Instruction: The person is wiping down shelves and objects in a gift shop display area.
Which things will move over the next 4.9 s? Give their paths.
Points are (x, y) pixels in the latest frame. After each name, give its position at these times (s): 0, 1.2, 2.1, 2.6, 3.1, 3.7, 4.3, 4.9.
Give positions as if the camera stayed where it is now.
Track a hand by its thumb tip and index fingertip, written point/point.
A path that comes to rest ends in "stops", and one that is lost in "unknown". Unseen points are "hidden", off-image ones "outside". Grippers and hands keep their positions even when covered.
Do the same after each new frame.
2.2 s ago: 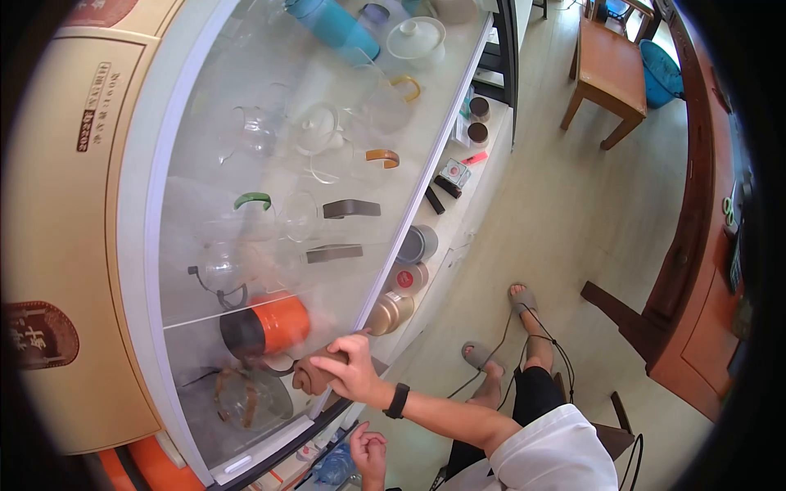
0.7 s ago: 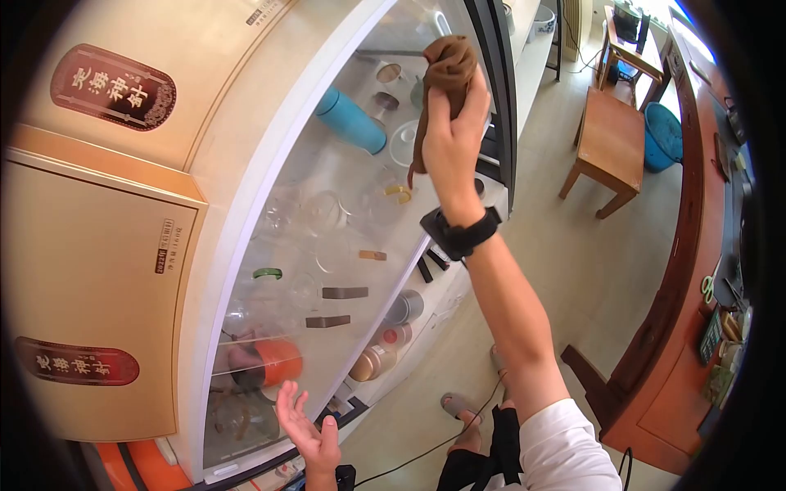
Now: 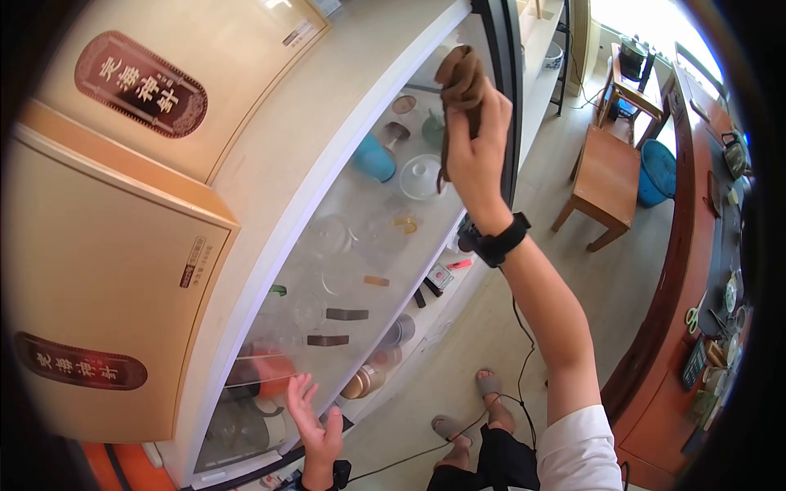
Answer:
brown cleaning cloth: (459, 92) (425, 318) (403, 383) (396, 401) (473, 394) hidden hidden hidden
gold tea canister: (364, 381) (364, 381) (364, 381) (364, 381) (364, 381) (364, 381) (364, 381) (349, 372)
left hand: (335, 410)/(293, 378) (411, 408)/(409, 411) (350, 405)/(333, 405) stops
right hand: (458, 112)/(472, 69) (429, 323)/(425, 310) (403, 387)/(399, 378) (400, 404)/(392, 397) (464, 402)/(479, 384) (628, 448)/(649, 454) (372, 403)/(355, 387) (347, 391)/(339, 362)

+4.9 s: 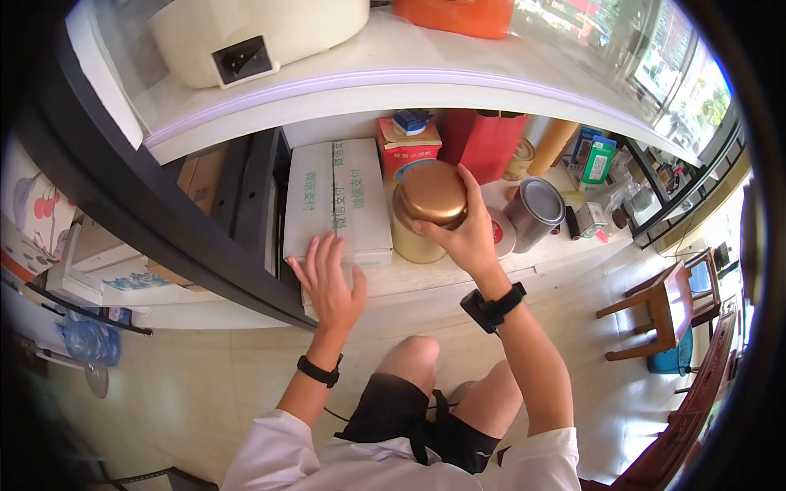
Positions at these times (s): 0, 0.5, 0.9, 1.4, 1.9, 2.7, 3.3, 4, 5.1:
white cardboard box with green print: (338, 200) (338, 200) (338, 200) (338, 200) (333, 205) (350, 264) (359, 265) (367, 301) (602, 326)
gold tea canister: (427, 211) (432, 188) stops
short pink tin with red label: (500, 233) (473, 227) (480, 208) (485, 203) stops
left hand: (354, 268)/(340, 241) (356, 266)/(339, 241) (355, 267)/(339, 242) (355, 266)/(340, 243) (330, 255)/(285, 241) (356, 329)/(315, 295) (330, 323)/(304, 296) (368, 375)/(342, 341) (532, 347)/(526, 307)
right hand: (417, 226)/(460, 168) (444, 235)/(477, 183) (490, 229)/(483, 200) (532, 229)/(554, 189) (377, 273)/(399, 234) (407, 303)/(430, 270) (438, 278)/(435, 285) (434, 334)/(437, 303) (558, 393)/(572, 360)

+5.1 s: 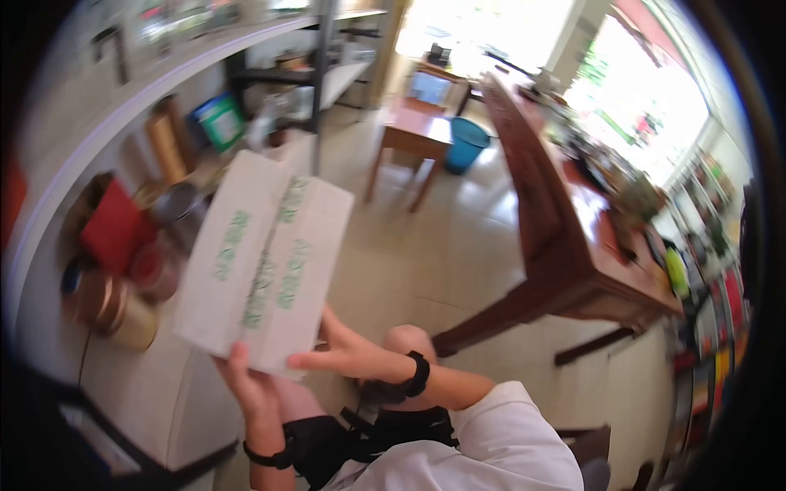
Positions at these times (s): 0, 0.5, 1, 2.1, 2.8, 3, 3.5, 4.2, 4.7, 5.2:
brown cleaning cloth: hidden hidden hidden (273, 266) (286, 317) (298, 264) (243, 345) (324, 266) (254, 319) (353, 259)
white cardboard box with green print: (265, 261) (327, 236) (286, 260) (256, 309) (248, 291) (246, 294) (274, 292) (279, 320) (289, 308) (269, 315)
left hand: (239, 342)/(222, 313) (266, 300)/(278, 278) (264, 314)/(246, 288) (265, 346)/(226, 330) (261, 334)/(228, 326) (283, 339)/(229, 326) (297, 367)/(250, 332) (293, 393)/(243, 360) (274, 384)/(224, 351) (209, 372)/(217, 341)
right hand: (298, 346)/(293, 302) (625, 200)/(620, 191) (608, 211)/(604, 208) (306, 279)/(276, 263) (322, 340)/(288, 325) (313, 279)/(299, 253) (294, 354)/(248, 339) (340, 284)/(328, 261) (296, 329)/(264, 319) (364, 259)/(346, 240)

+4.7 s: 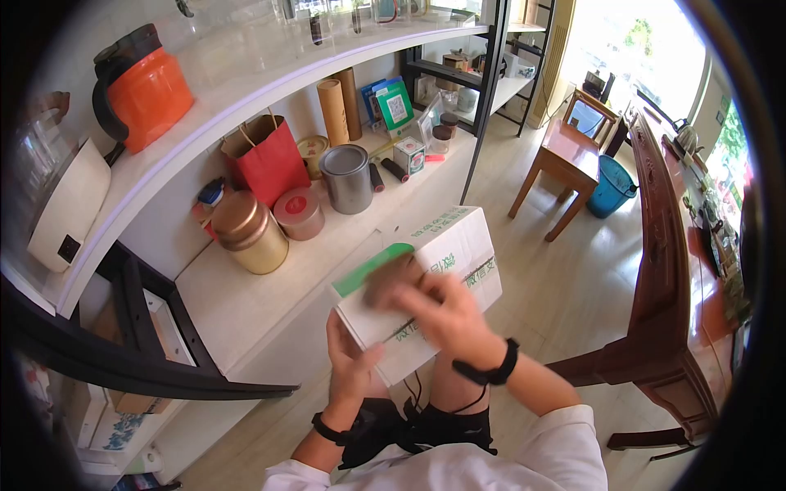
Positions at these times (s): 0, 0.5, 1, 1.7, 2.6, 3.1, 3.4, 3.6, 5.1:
brown cleaning cloth: (392, 282) (491, 262) (513, 276) (452, 261) (466, 207) (438, 212) (474, 223) (437, 227) (588, 266)
white cardboard box with green print: (424, 285) (405, 285) (418, 267) (409, 251) (441, 294) (419, 308) (409, 302) (405, 302) (568, 339)
left hand: (380, 346)/(346, 302) (323, 315)/(340, 292) (348, 297)/(343, 266) (415, 289)/(350, 260) (377, 362)/(399, 292) (364, 346)/(396, 318) (368, 341)/(387, 304) (382, 332)/(389, 287) (521, 362)/(539, 349)
right hand: (424, 304)/(403, 284) (505, 263)/(494, 242) (518, 289)/(519, 259) (447, 297)/(445, 283) (528, 285)/(483, 259) (477, 254)/(450, 239) (456, 247)/(471, 208) (443, 276)/(435, 227) (569, 340)/(563, 312)

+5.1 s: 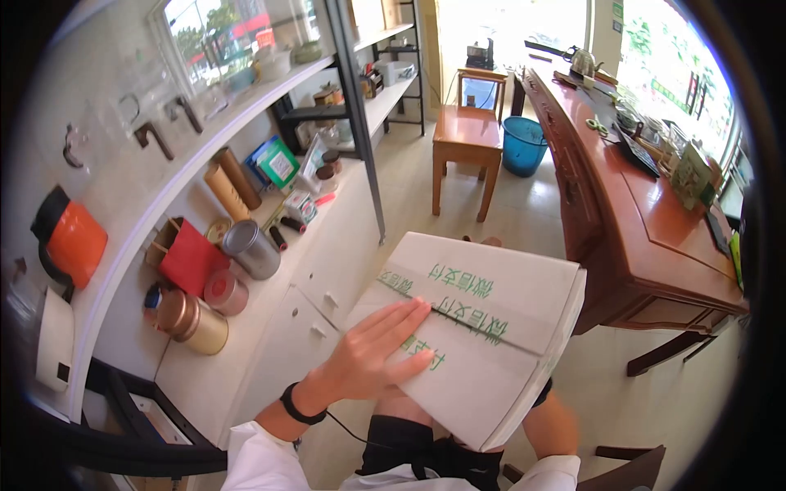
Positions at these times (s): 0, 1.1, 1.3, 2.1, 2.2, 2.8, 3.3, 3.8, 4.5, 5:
brown cleaning cloth: (490, 242) (680, 298) (708, 304) (683, 197) (649, 195) (706, 205) (708, 215) stops
white cardboard box with green print: (464, 329) (686, 138) (697, 139) stops
gold tea canister: (192, 323) (192, 323) (192, 323) (192, 323) (192, 323) (192, 323) (192, 323) (192, 323) (197, 314) (209, 348)
left hand: (418, 367)/(421, 353) (680, 195)/(691, 161) (682, 197)/(684, 169) (627, 179)/(609, 176) (636, 194)/(619, 176) (666, 201)/(650, 203) (467, 305)/(463, 333) (241, 405)/(251, 415) (196, 300)/(163, 299) (211, 362)/(174, 326)
right hand: (489, 322)/(475, 297) (723, 244)/(688, 235) (741, 270)/(724, 261) (692, 192)/(686, 170) (679, 189)/(669, 170) (720, 191)/(718, 189) (635, 103)/(618, 118) (455, 240)/(424, 232) (350, 383)/(343, 374) (228, 342)/(245, 335)

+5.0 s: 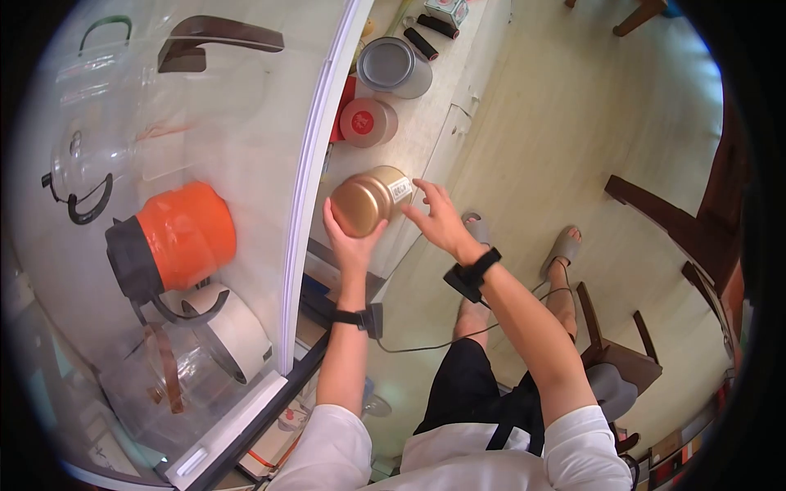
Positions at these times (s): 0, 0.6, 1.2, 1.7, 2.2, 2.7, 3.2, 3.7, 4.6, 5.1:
gold tea canister: (370, 200) (483, 221) hidden hidden hidden hidden hidden hidden hidden hidden
left hand: (383, 222)/(327, 198) (491, 270)/(457, 206) unknown
right hand: (407, 206)/(416, 183) (523, 198)/(481, 193) unknown

